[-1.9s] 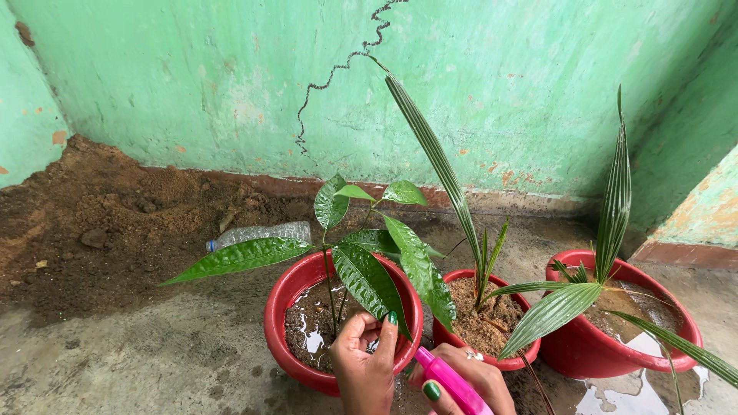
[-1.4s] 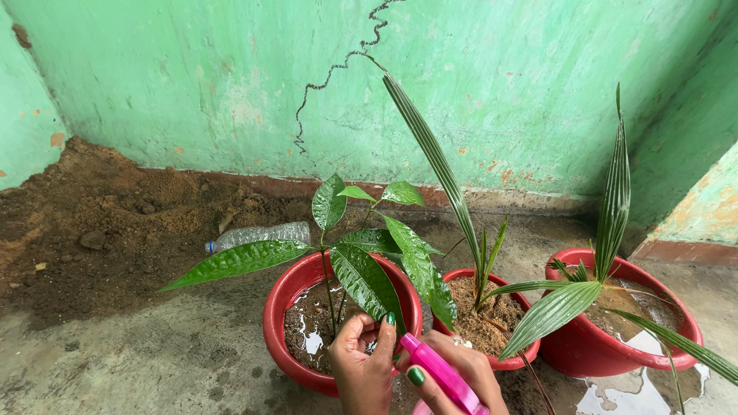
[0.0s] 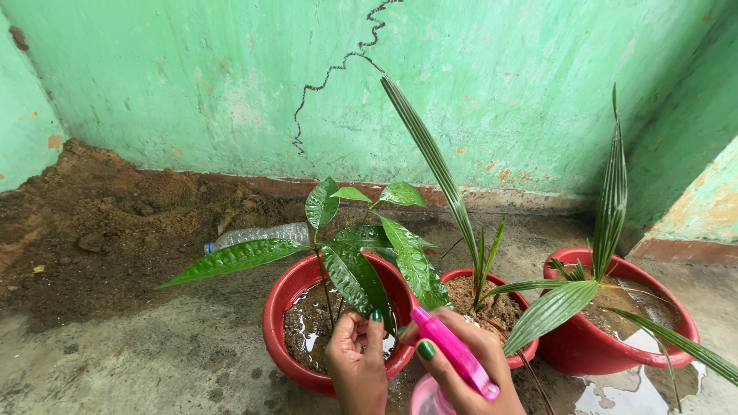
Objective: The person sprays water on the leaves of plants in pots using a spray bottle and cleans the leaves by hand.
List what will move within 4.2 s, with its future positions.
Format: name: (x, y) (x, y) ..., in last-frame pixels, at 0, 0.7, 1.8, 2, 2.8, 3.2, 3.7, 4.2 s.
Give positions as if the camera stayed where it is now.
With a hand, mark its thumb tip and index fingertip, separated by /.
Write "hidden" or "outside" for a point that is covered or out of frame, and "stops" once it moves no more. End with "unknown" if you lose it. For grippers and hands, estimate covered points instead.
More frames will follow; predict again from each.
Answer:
pink spray bottle: (450, 371) (524, 401) outside outside outside outside outside outside
left hand: (379, 317)/(380, 318) (396, 327)/(388, 321) (435, 295)/(430, 285) (438, 295)/(437, 292) (475, 326)/(478, 327) (533, 388)/(535, 370) outside outside
right hand: (423, 351)/(411, 331) (500, 375)/(483, 364) (521, 366)/(500, 348) (542, 374)/(530, 349) outside outside outside outside

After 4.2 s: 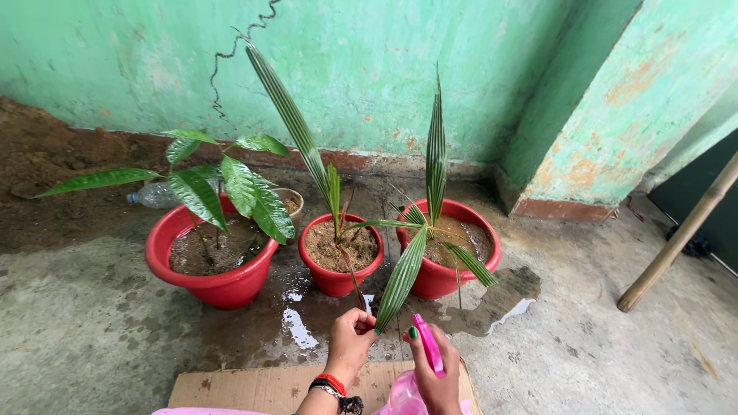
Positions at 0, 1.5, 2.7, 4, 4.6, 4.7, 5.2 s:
pink spray bottle: (422, 371) (435, 321) (436, 298) (447, 297) (451, 288) (448, 285) (444, 281)
left hand: (376, 333)/(375, 324) (406, 242)/(400, 232) (410, 262)/(412, 249) (404, 243)/(402, 223) (422, 267)/(419, 240) (424, 254)/(421, 233) (423, 249)/(423, 229)
right hand: (413, 332)/(411, 333) (436, 288)/(431, 287) (431, 266)/(431, 267) (452, 262)/(448, 264) (458, 250)/(454, 251) (456, 247)/(451, 248) (448, 245)/(445, 246)

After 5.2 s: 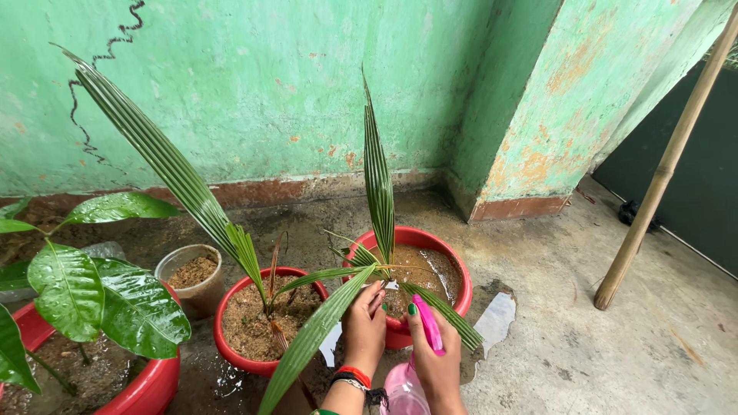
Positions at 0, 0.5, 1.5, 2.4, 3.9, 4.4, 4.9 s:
pink spray bottle: (415, 364) (414, 369) outside (486, 408) outside outside outside
left hand: (381, 309)/(377, 282) (379, 308)/(382, 283) (424, 320)/(430, 350) (425, 347)/(423, 325) (408, 375)/(409, 343) (405, 381)/(407, 347) (404, 382)/(405, 348)
right hand: (412, 312)/(407, 310) (407, 317)/(404, 319) (532, 383)/(514, 379) (461, 355)/(474, 333) outside outside/(421, 411) (412, 411)/(419, 400)

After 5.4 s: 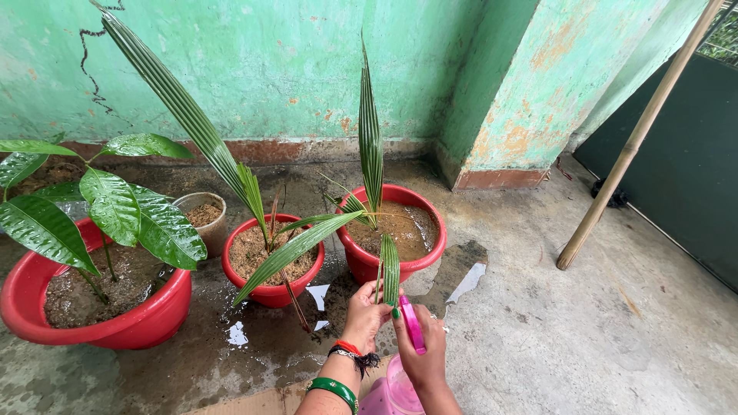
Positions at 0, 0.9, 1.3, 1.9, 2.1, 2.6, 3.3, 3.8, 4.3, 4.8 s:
pink spray bottle: (408, 360) (411, 330) (414, 317) (415, 309) (417, 309) (421, 315) (419, 325) (400, 346) (352, 374) (326, 398)
left hand: (391, 306)/(391, 281) (387, 309)/(390, 290) (389, 303)/(393, 286) (391, 303)/(394, 287) (390, 304)/(395, 287) (392, 301)/(394, 286) (349, 291)/(347, 285) (218, 298)/(246, 292) (279, 317)/(286, 304) (296, 338)/(299, 317)
right hand: (396, 315)/(401, 311) (397, 281)/(401, 279) (407, 272)/(405, 278) (400, 265)/(406, 260) (401, 268)/(406, 264) (402, 281)/(406, 279) (406, 304)/(404, 297) (375, 335)/(373, 322) (321, 366)/(329, 358) (289, 381)/(298, 364)

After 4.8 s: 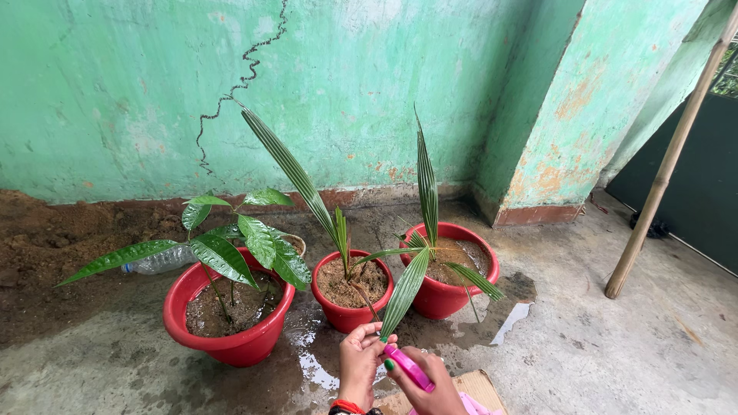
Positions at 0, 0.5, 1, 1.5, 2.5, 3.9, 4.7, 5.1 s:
pink spray bottle: (417, 380) (423, 369) (437, 361) (445, 351) (447, 339) (450, 317) (451, 322) (467, 290)
left hand: (383, 340)/(382, 324) (383, 331)/(381, 312) (380, 295)/(388, 291) (404, 304)/(404, 293) (413, 294)/(414, 282) (413, 303)/(410, 273) (401, 290)/(398, 277) (411, 266)/(408, 247)
right hand: (389, 366)/(392, 356) (404, 336)/(406, 341) (418, 333)/(420, 330) (430, 318)/(430, 314) (434, 302)/(432, 302) (439, 266)/(441, 271) (445, 276)/(440, 286) (456, 235)/(451, 249)

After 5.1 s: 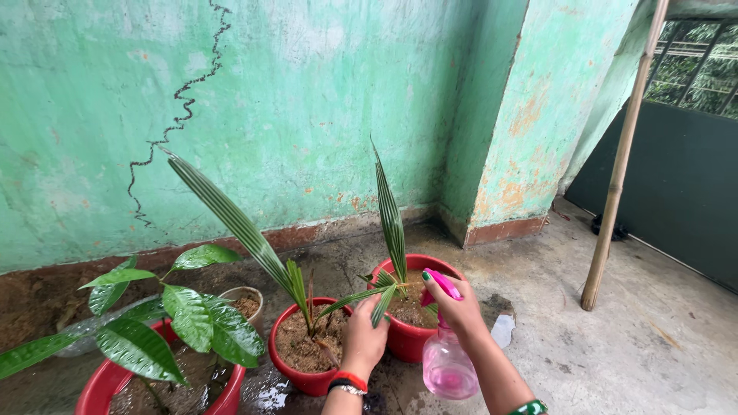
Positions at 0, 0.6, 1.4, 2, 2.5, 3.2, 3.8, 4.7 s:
pink spray bottle: (446, 344) (444, 343) (443, 312) (449, 306) (443, 303) (443, 301) (448, 294) (457, 276)
left hand: (382, 319)/(377, 297) (411, 317)/(400, 292) (402, 266)/(386, 246) (406, 258)/(381, 243) (406, 254)/(403, 247) (407, 243)/(404, 235) (413, 226)/(409, 222) (416, 204)/(414, 202)
right hand: (428, 281)/(424, 295) (426, 282)/(423, 298) (426, 262)/(420, 276) (430, 275)/(425, 288) (428, 264)/(423, 278) (427, 260)/(424, 267) (431, 249)/(428, 252) (444, 220)/(438, 229)

